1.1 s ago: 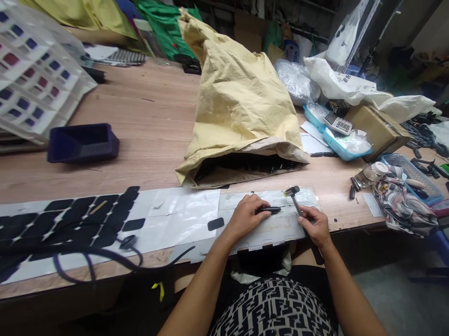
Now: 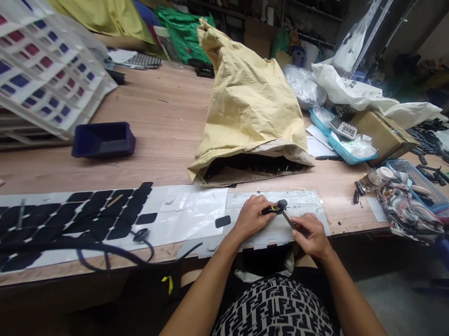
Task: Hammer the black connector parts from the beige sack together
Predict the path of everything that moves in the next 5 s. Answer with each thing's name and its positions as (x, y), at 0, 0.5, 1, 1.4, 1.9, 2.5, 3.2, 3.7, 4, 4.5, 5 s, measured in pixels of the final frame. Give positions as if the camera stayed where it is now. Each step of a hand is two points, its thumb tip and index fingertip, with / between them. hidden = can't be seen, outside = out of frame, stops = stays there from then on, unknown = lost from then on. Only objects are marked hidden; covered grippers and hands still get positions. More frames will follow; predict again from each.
small hammer: (290, 220) (298, 210) (295, 212) (296, 213) (302, 210) (298, 214) stops
black connector part: (272, 210) (276, 221) hidden hidden hidden hidden hidden hidden hidden hidden hidden
black connector part: hidden hidden hidden hidden (270, 198) (275, 208) (275, 207) (276, 206) (279, 249) hidden hidden
left hand: (274, 213)/(276, 208) (275, 226)/(279, 221) (266, 208)/(266, 197) (227, 173)/(220, 173) (272, 199)/(272, 197) (276, 210)/(278, 206) (277, 210)/(279, 206) (277, 209)/(279, 206) (276, 248)/(282, 244) (273, 226)/(271, 226) (237, 173)/(238, 164)
right hand: (295, 231)/(288, 220) (300, 220)/(297, 209) (298, 222)/(294, 211) (298, 222)/(294, 212) (302, 221)/(299, 210) (300, 224)/(296, 214) (300, 226)/(296, 215) (299, 224)/(295, 213) stops

